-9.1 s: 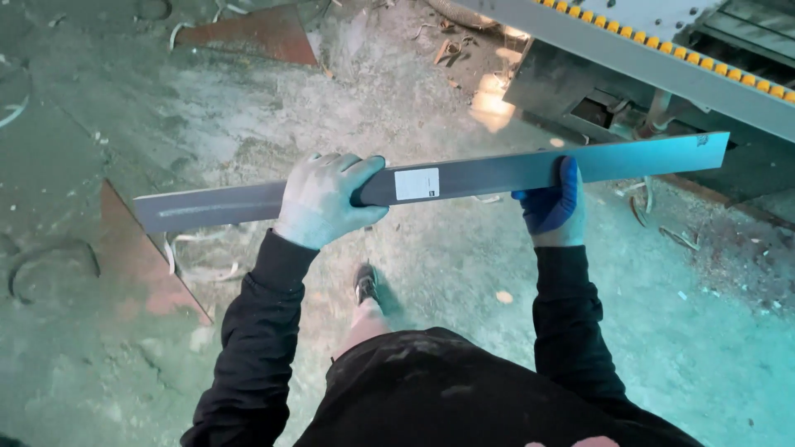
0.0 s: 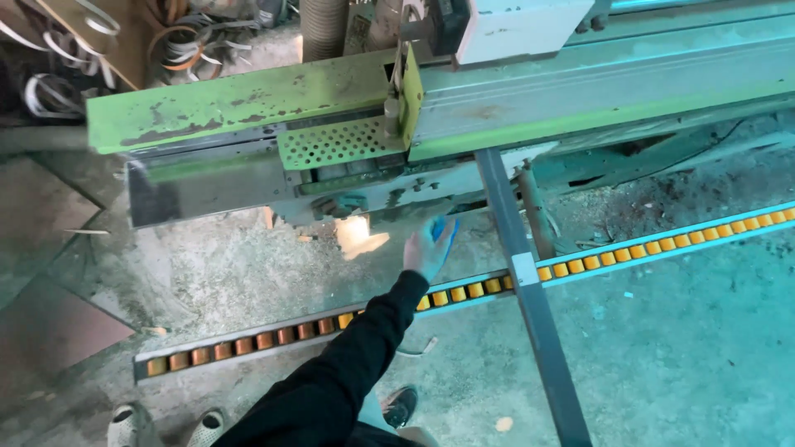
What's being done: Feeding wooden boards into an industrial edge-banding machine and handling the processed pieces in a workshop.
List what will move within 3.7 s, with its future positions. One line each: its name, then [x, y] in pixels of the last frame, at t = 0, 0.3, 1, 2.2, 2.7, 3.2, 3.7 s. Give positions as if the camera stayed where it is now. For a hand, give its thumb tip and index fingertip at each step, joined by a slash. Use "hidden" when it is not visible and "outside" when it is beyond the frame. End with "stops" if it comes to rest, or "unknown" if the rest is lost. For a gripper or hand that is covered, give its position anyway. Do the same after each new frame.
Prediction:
long narrow dark grey board with white label: hidden hidden [666, 269] [792, 225] [787, 210] outside outside
left hand: [456, 226]/[440, 227] [409, 304]/[391, 290] [421, 294]/[406, 271] [683, 248]/[676, 207] [710, 236]/[690, 203] outside outside

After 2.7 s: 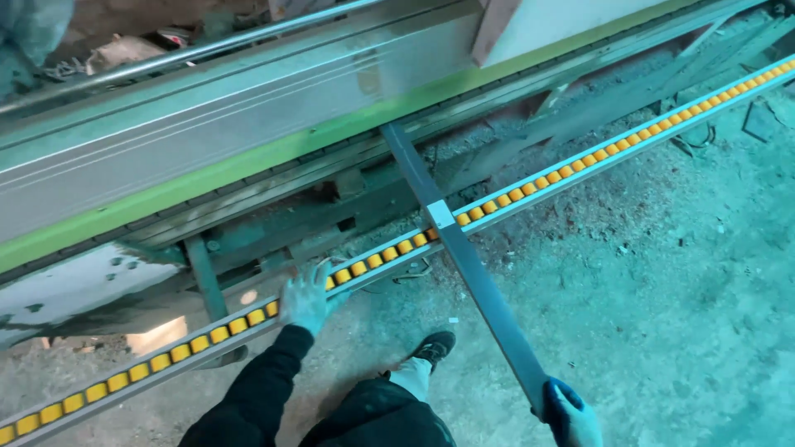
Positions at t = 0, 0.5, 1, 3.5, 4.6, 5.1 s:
long narrow dark grey board with white label: [455, 241] [512, 220] [580, 202] [756, 45] outside outside
left hand: [350, 297]/[327, 266] [502, 275]/[481, 258] [637, 310]/[629, 312] [789, 246]/[769, 250] outside outside
right hand: [556, 382]/[549, 383] [605, 351]/[595, 353] [655, 320]/[640, 313] outside outside outside

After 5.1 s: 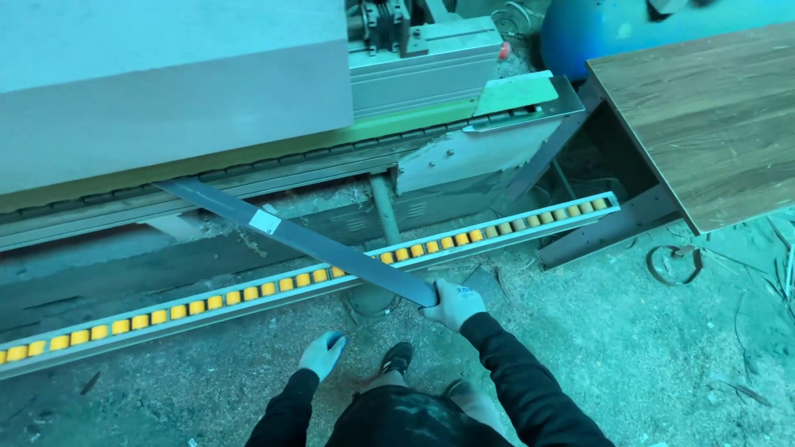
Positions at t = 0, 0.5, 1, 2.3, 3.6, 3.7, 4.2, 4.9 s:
long narrow dark grey board with white label: [293, 236] [361, 225] [407, 240] [491, 259] [697, 183] [737, 186] outside outside
left hand: [345, 338]/[343, 336] [361, 421]/[354, 433] outside [521, 337]/[508, 332] [766, 206]/[747, 191] outside/[791, 193] [794, 318]/[781, 308] outside
right hand: [420, 310]/[435, 295] [480, 304]/[495, 295] [514, 345]/[530, 339] [539, 411]/[542, 422] [650, 367]/[635, 357] [687, 335]/[671, 317] outside outside

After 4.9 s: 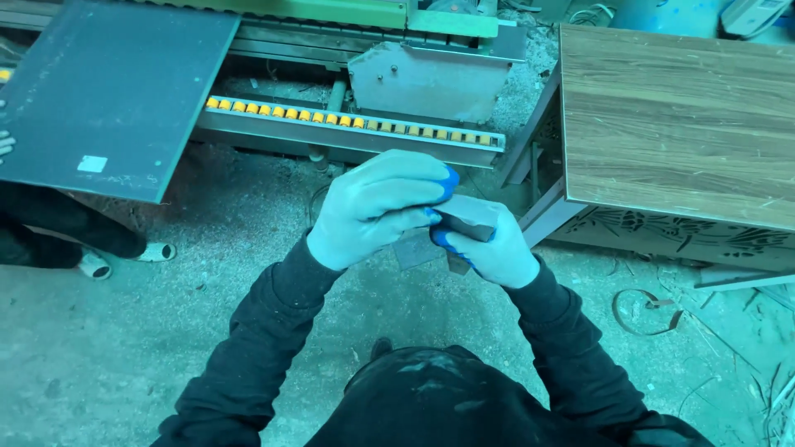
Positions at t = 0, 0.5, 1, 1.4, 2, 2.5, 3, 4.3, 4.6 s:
long narrow dark grey board with white label: [462, 246] [468, 272] [486, 278] [500, 294] [510, 343] outside outside outside outside
left hand: [445, 219]/[450, 192] [446, 227]/[451, 189] [461, 222]/[457, 201] [477, 235]/[483, 220] [452, 276]/[453, 262] outside outside outside outside
right hand: [437, 237]/[438, 201] [439, 253]/[438, 227] [450, 245]/[455, 244] [466, 270]/[461, 263] [464, 324]/[446, 296] outside outside outside outside

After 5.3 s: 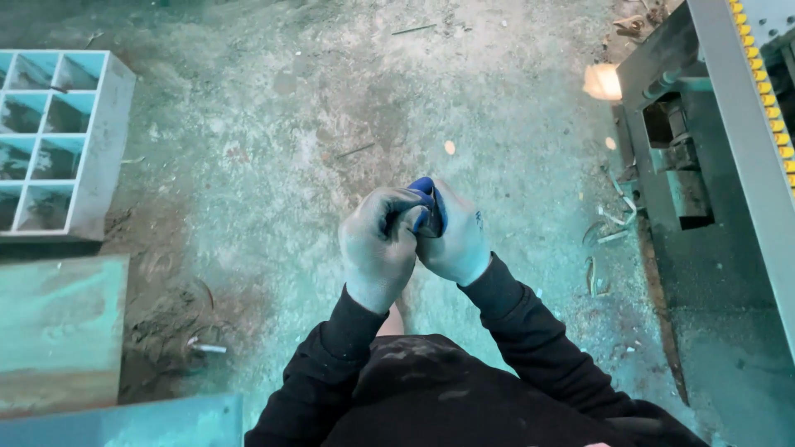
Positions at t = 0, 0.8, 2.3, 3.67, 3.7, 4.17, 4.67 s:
long narrow dark grey board with white label: [430, 223] outside outside outside outside outside outside
left hand: [421, 204]/[420, 208] outside outside outside outside outside outside
right hand: [401, 203]/[411, 212] outside outside outside outside outside outside

